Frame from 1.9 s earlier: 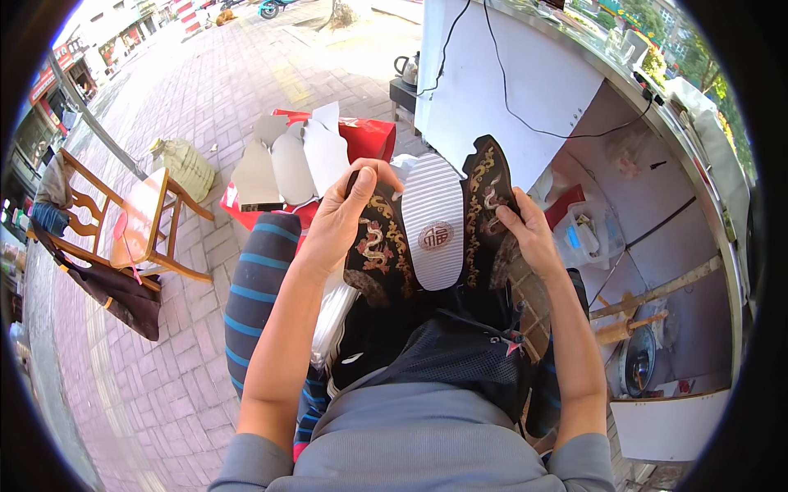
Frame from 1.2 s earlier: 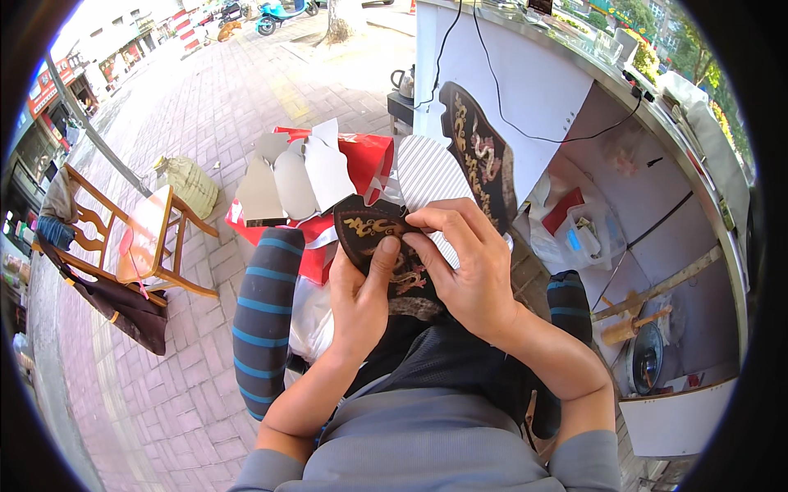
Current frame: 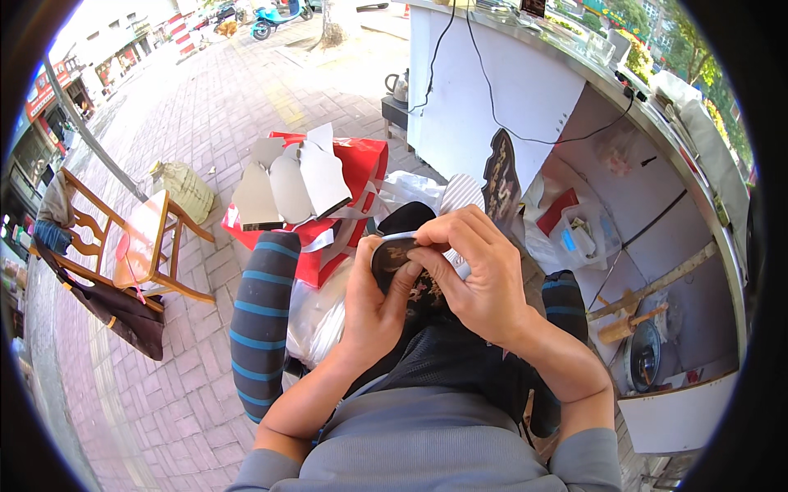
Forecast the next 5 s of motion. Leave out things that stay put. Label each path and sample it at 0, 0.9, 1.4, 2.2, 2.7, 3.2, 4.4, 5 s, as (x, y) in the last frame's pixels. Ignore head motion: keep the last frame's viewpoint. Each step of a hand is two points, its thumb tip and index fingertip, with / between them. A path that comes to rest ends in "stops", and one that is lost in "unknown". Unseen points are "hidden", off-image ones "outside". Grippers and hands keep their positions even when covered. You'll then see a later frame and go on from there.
black dragon-print paper shoe with striped sole: (449, 215) (438, 262) (414, 234) (418, 220) (403, 219) (385, 233) (448, 220) (434, 217)
left hand: (414, 263)/(403, 247) (392, 267)/(379, 250) (390, 195)/(355, 163) (453, 257)/(447, 240) (459, 244)/(457, 220) (469, 237)/(467, 200) (437, 245)/(404, 189) (407, 214)/(426, 221)
right hand: (418, 257)/(418, 238) (445, 249)/(477, 169) (475, 233)/(470, 230) (470, 261)/(463, 245) (466, 265)/(462, 254) (461, 261)/(459, 252) (518, 188)/(507, 179) (501, 186)/(492, 179)

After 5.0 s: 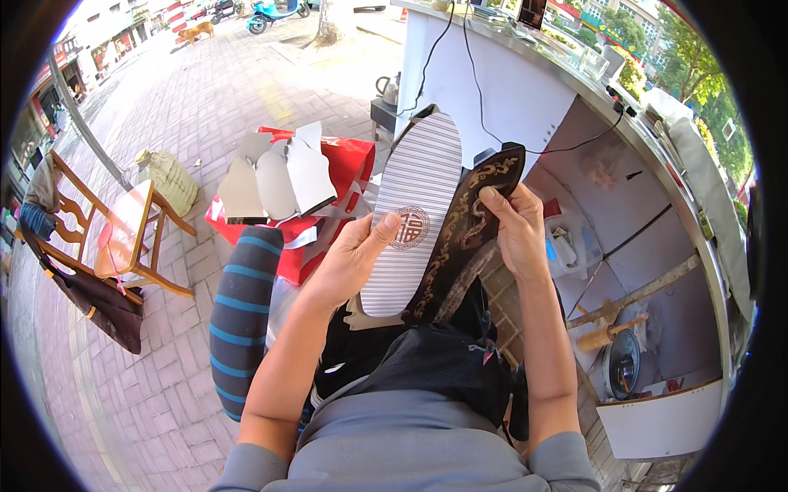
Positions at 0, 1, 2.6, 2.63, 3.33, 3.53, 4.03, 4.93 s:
black dragon-print paper shoe with striped sole: (419, 219) (374, 204) (426, 253) (426, 261) (396, 248) (402, 258) (401, 268) (376, 235)
left hand: (392, 215)/(410, 223) (327, 157)/(333, 175) (433, 236)/(405, 150) (435, 238)/(415, 162) (391, 205)/(383, 198) (386, 203)/(385, 196) (401, 221)/(407, 214) (351, 216)/(342, 210)
right hand: (487, 191)/(478, 184) (437, 217)/(428, 205) (447, 244)/(444, 233) (448, 244)/(446, 232) (431, 205)/(426, 192) (434, 205)/(431, 195) (420, 244)/(430, 216) (397, 226)/(406, 207)

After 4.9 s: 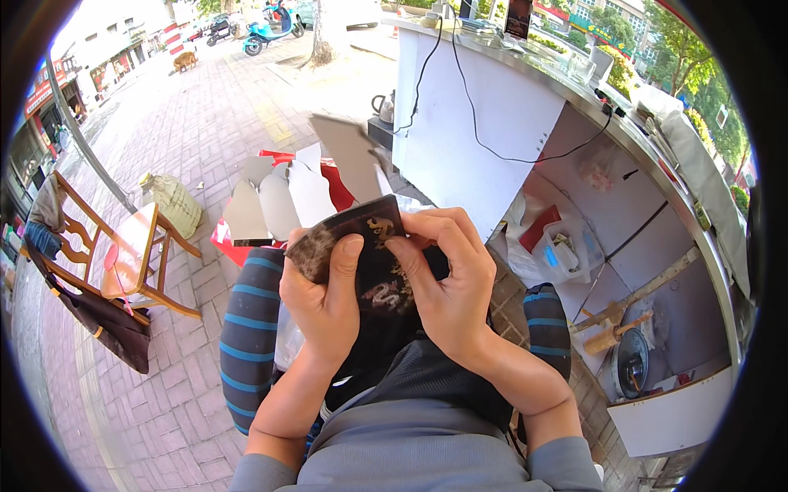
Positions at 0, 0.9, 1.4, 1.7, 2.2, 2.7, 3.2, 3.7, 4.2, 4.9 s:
black dragon-print paper shoe with striped sole: (376, 252) (404, 290) (406, 298) (405, 303) (401, 299) (382, 281) (425, 255) (427, 247) (423, 243) (419, 262)
left hand: (352, 235)/(343, 230) (405, 263)/(400, 249) (406, 252)/(399, 249) (385, 260)/(379, 257) (347, 244)/(353, 245) (306, 193)/(315, 197) (401, 233)/(391, 213) (413, 232)/(403, 208) (401, 221)/(389, 199) (415, 227)/(403, 192)
right hand: (395, 243)/(403, 225) (421, 260)/(408, 233) (422, 268)/(424, 255) (426, 276)/(435, 262) (486, 201)/(475, 169) (449, 242)/(430, 219) (430, 235)/(427, 217) (427, 243)/(423, 225) (421, 238)/(419, 221) (430, 244)/(424, 230)

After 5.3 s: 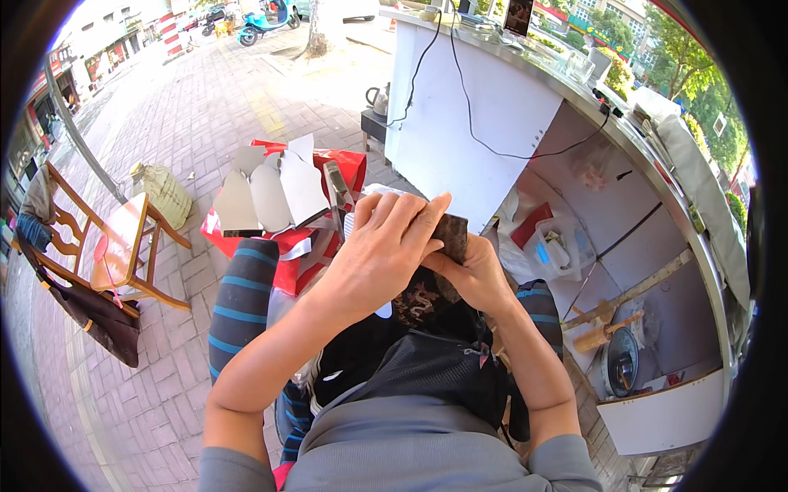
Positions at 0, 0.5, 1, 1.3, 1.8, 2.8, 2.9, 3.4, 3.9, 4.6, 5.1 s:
black dragon-print paper shoe with striped sole: (412, 280) (427, 267) (426, 282) (422, 277) (427, 285) (419, 275) (416, 279) (383, 343) (383, 343) (383, 343) hidden
black dragon-print paper shoe with striped sole: (268, 197) (268, 197) (268, 197) (268, 197) (268, 197) (268, 197) (268, 197) (272, 183) (417, 275) (434, 292) (434, 292)
black dragon-print paper shoe with striped sole: (254, 156) (254, 156) (254, 156) (254, 156) (254, 156) (254, 156) (254, 156) (254, 156) (254, 156) (274, 141) (411, 146)
left hand: (431, 244)/(448, 199) (432, 261)/(435, 234) (432, 268)/(440, 244) (421, 263)/(427, 229) (419, 277)/(412, 268) (261, 196)/(258, 206) (223, 189)/(209, 198) (236, 181)/(233, 167) (347, 298)/(346, 287) (246, 164)/(246, 161) (332, 228)/(322, 210)
right hand: (423, 256)/(420, 244) (424, 273)/(421, 261) (456, 258)/(457, 245) (466, 261)/(469, 252) (470, 271)/(470, 262) (499, 301)/(493, 295) (489, 307)/(485, 306) (424, 171)/(419, 186) (460, 267)/(460, 267) (429, 210)/(425, 213) (428, 175)/(419, 179)

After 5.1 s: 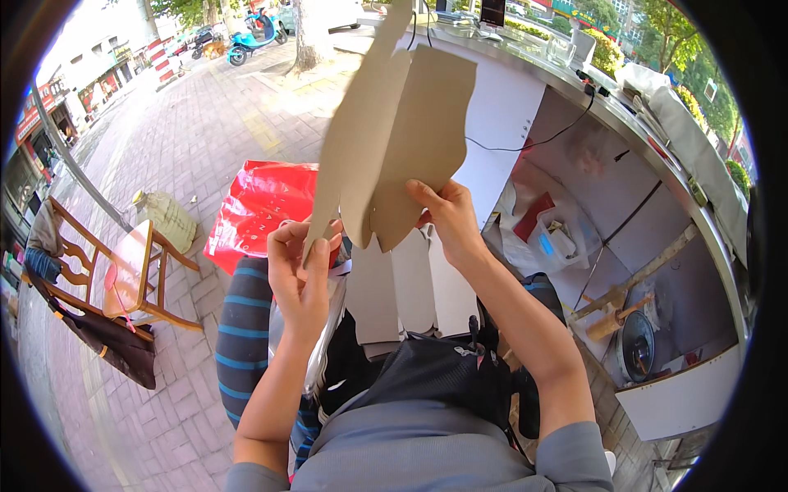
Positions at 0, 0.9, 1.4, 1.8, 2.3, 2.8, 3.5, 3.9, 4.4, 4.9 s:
black dragon-print paper shoe with striped sole: (388, 154) (410, 250) (354, 247) (341, 245) (354, 255) (386, 215) (412, 204) (408, 218) (404, 233) (389, 251)
black hot glue gun with orange trigger: (591, 82) (591, 82) (591, 82) (591, 82) (591, 82) (591, 82) (591, 82) (591, 82) (612, 91) (511, 96)
left hand: (317, 242)/(307, 225) (329, 248)/(343, 236) (270, 222)/(306, 210) (267, 236)/(276, 207) (285, 234)/(278, 211) (424, 310)/(409, 297) (412, 239)/(370, 165) (409, 226)/(372, 177) (400, 226)/(376, 203) (329, 221)/(375, 214)
right hand: (410, 180)/(404, 185) (430, 198)/(427, 166) (428, 234)/(427, 204) (439, 228)/(417, 195) (414, 220)/(404, 208) (445, 218)/(436, 194) (418, 169)/(412, 166) (547, 87)/(547, 90) (611, 89)/(623, 104) (516, 119)/(527, 121)

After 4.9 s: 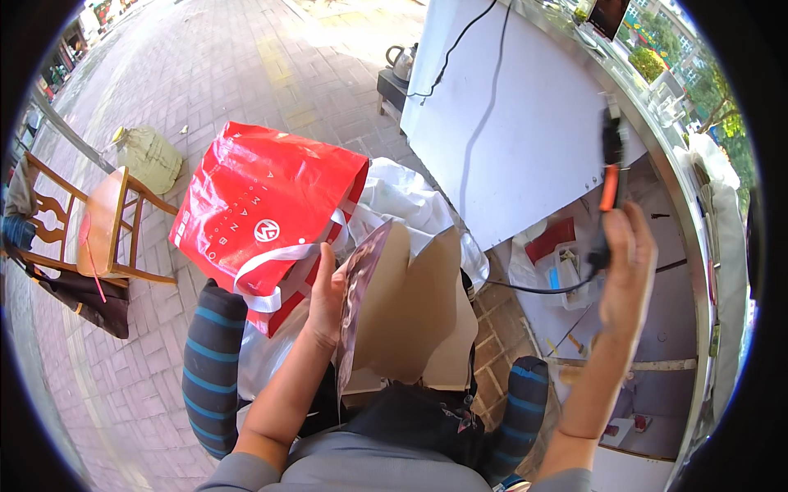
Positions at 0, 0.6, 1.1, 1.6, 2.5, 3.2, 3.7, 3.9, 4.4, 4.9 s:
black dragon-print paper shoe with striped sole: (388, 301) (361, 316) (386, 320) (380, 338) (389, 361) (393, 257) (394, 277) stops
black hot glue gun with orange trigger: (612, 160) (477, 257) (488, 231) (466, 223) (490, 221) (550, 262) (461, 316) (460, 316) stops
left hand: (320, 243)/(381, 240) (304, 244)/(347, 236) (341, 268)/(379, 265) (344, 304)/(390, 291) (378, 296)/(391, 288) (351, 253)/(329, 257) (359, 313)/(338, 305) (368, 318)/(345, 310) stops
right hand: (613, 211)/(615, 201) (476, 290)/(481, 266) (465, 253)/(464, 244) (451, 241)/(444, 241) (463, 253)/(460, 241) (531, 299)/(535, 266) (451, 338)/(446, 320) (452, 338)/(447, 325) stops

